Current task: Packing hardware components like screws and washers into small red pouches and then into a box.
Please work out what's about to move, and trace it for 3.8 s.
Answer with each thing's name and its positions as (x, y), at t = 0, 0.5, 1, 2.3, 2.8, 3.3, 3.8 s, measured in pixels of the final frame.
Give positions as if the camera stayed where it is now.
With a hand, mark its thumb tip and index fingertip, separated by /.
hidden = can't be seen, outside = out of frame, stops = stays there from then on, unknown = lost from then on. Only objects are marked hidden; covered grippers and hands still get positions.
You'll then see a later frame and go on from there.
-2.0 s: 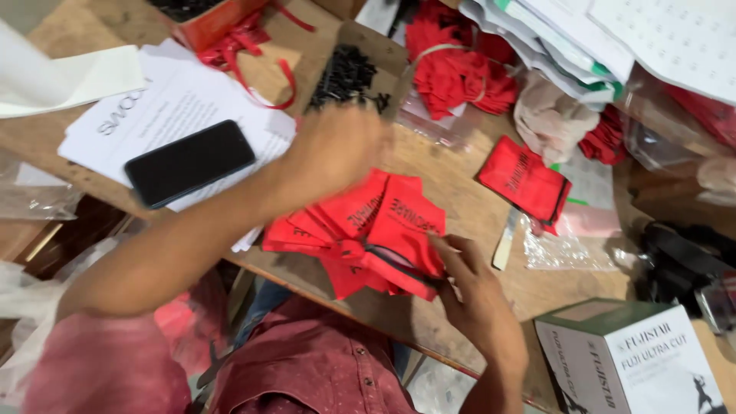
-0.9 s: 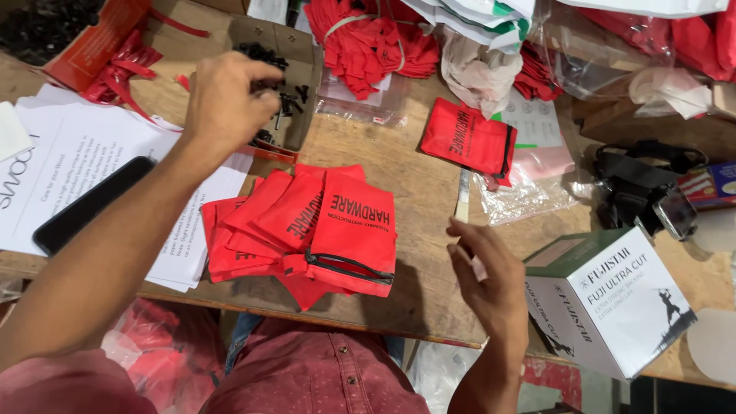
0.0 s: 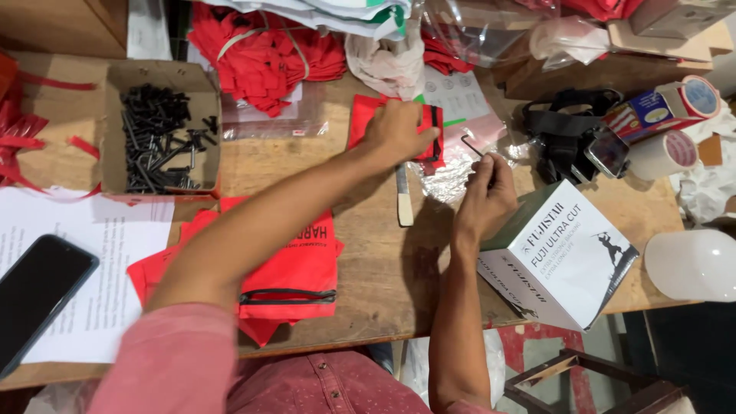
red zippered hardware pouch: (391, 129) (388, 141) (389, 143) (314, 230) stops
black Allen key: (473, 147) (445, 144) hidden hidden hidden hidden hidden
flat blade with cream handle: (403, 195) (403, 195) (403, 195) (403, 195) (397, 178) (449, 152) (454, 160)
left hand: (433, 135)/(416, 122) (421, 144)/(412, 146) (379, 140)/(370, 136) (483, 355)/(490, 312) (446, 399)/(455, 362) (329, 402)/(358, 378) (339, 394)/(347, 365)
right hand: (487, 158)/(481, 155) (464, 148)/(465, 144) (414, 164)/(416, 139) (398, 214)/(406, 206) (402, 206)/(413, 206) (456, 186)/(454, 178) (484, 273)/(526, 248)

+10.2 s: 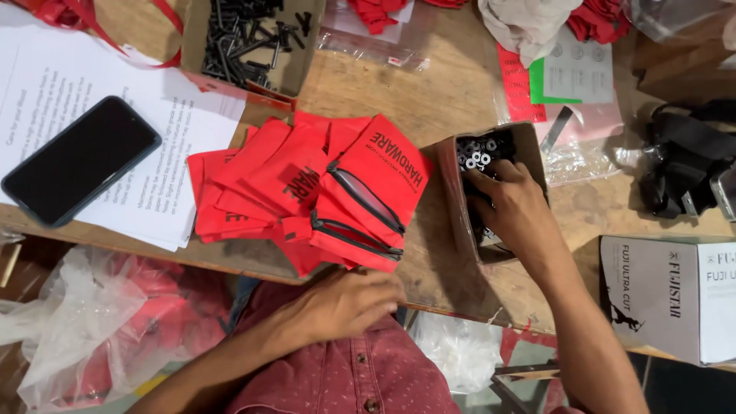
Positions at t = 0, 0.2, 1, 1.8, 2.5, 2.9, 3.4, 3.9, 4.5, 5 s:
small cardboard box of washers: (497, 191) (489, 187) (553, 192) stops
handful of black washers: hidden hidden hidden (568, 214) (443, 227) (444, 231) (446, 233) stops
left hand: (393, 313)/(398, 304) (413, 300)/(427, 264) (494, 261)/(523, 231) (467, 226)/(489, 218) (432, 208)/(467, 204) (429, 204)/(469, 201) (422, 203)/(468, 205) stops
right hand: (475, 199)/(467, 171) (488, 188)/(484, 166) (557, 208)/(568, 184) (569, 208)/(570, 199) (467, 237)/(468, 220) (490, 238)/(476, 212) (494, 237)/(489, 221) (443, 255)/(451, 244) (446, 268)/(451, 251) (464, 264)/(470, 239)

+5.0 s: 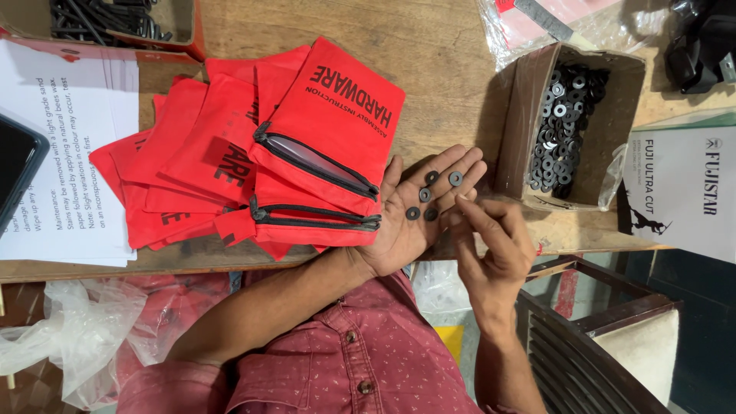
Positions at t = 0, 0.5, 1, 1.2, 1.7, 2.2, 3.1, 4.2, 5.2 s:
red zippered hardware pouch: (331, 120) (331, 120) (331, 120) (331, 120) (331, 120) (331, 120) (331, 120) (354, 117) (442, 130)
handful of black washers: (431, 195) (428, 198) (427, 198) (430, 199) (430, 202) (432, 200) hidden (457, 222) hidden
left hand: (397, 154)/(463, 146) (397, 158)/(463, 150) (398, 155)/(463, 147) (401, 155)/(468, 152) (398, 155)/(467, 153) (398, 156)/(469, 152) (439, 170)/(474, 192) (334, 114)/(326, 113) (435, 137)/(422, 128)
right hand: (457, 223)/(461, 195) (452, 195)/(463, 176) (453, 204)/(462, 180) (447, 205)/(449, 186) (467, 217)/(452, 183) (448, 247)/(422, 217) (486, 194)/(449, 160) (527, 200)/(459, 170) (619, 138)/(439, 110)

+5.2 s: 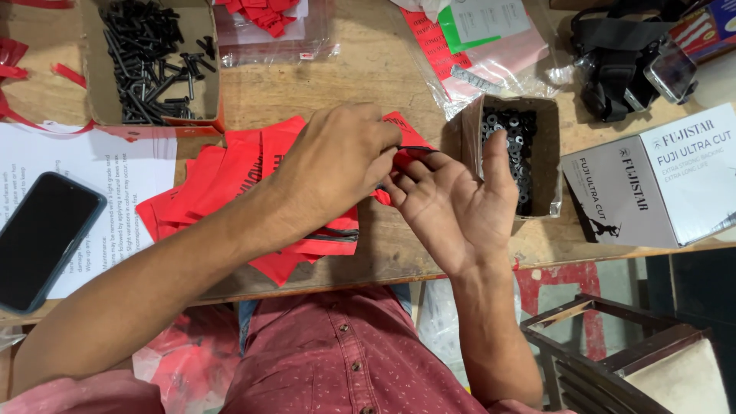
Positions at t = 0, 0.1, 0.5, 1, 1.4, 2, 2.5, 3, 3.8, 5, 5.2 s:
red zippered hardware pouch: (397, 149) (401, 148) (407, 153) (406, 167) (377, 152) (304, 158) (293, 153) (296, 155) (310, 152) (355, 175) (355, 175)
clear plastic packet with white paper: hidden hidden hidden hidden hidden hidden hidden hidden hidden (485, 268) (626, 294)
left hand: (392, 154)/(383, 150) (392, 154)/(383, 151) (402, 158)/(394, 154) (395, 201)/(397, 187) (351, 177)/(353, 169) (279, 169)/(277, 163) (263, 177)/(262, 174) (267, 182)/(266, 177) (278, 183)/(278, 177) (449, 294)/(452, 268) (403, 251)/(427, 253)
right hand: (508, 132)/(397, 140) (509, 133)/(399, 141) (478, 161)/(417, 154) (469, 321)/(460, 324) (452, 315)/(448, 317) (459, 298)/(464, 296) (469, 300)/(471, 294) (470, 275)/(477, 265) (468, 295)/(471, 294) (513, 290)/(540, 270) (620, 326)/(641, 324)

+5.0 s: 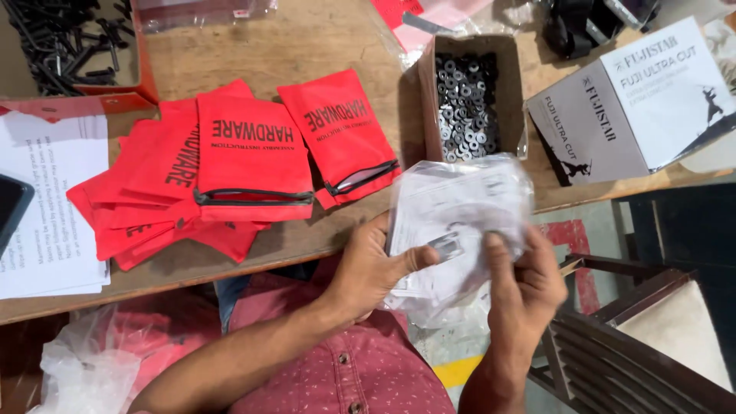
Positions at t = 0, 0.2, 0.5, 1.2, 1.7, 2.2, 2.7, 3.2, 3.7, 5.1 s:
clear plastic packet with white paper: (443, 241) (432, 233) (401, 244) (388, 242) (418, 309) (424, 312) (415, 286) (431, 287) (387, 225) (400, 221)
clear plastic packet with white paper: (469, 224) (604, 234) (512, 237) (418, 240) (434, 271) (425, 284) (422, 261) (444, 270) (389, 207) (406, 213)
left hand: (434, 250)/(437, 227) (387, 214)/(412, 216) (403, 219)/(405, 239) (388, 209)/(398, 189) (397, 272)/(393, 212) (391, 283)/(410, 271) (373, 246)/(392, 238) (398, 291)/(384, 202) (379, 225)/(382, 196) (373, 170)/(369, 167)
right hand: (497, 243)/(522, 222) (600, 265)/(619, 261) (517, 259)/(532, 240) (422, 270)/(437, 238) (474, 265)/(470, 257) (485, 272)/(468, 276) (443, 295)/(477, 209) (450, 286)/(438, 233) (373, 295)/(402, 207) (396, 221)/(410, 216)

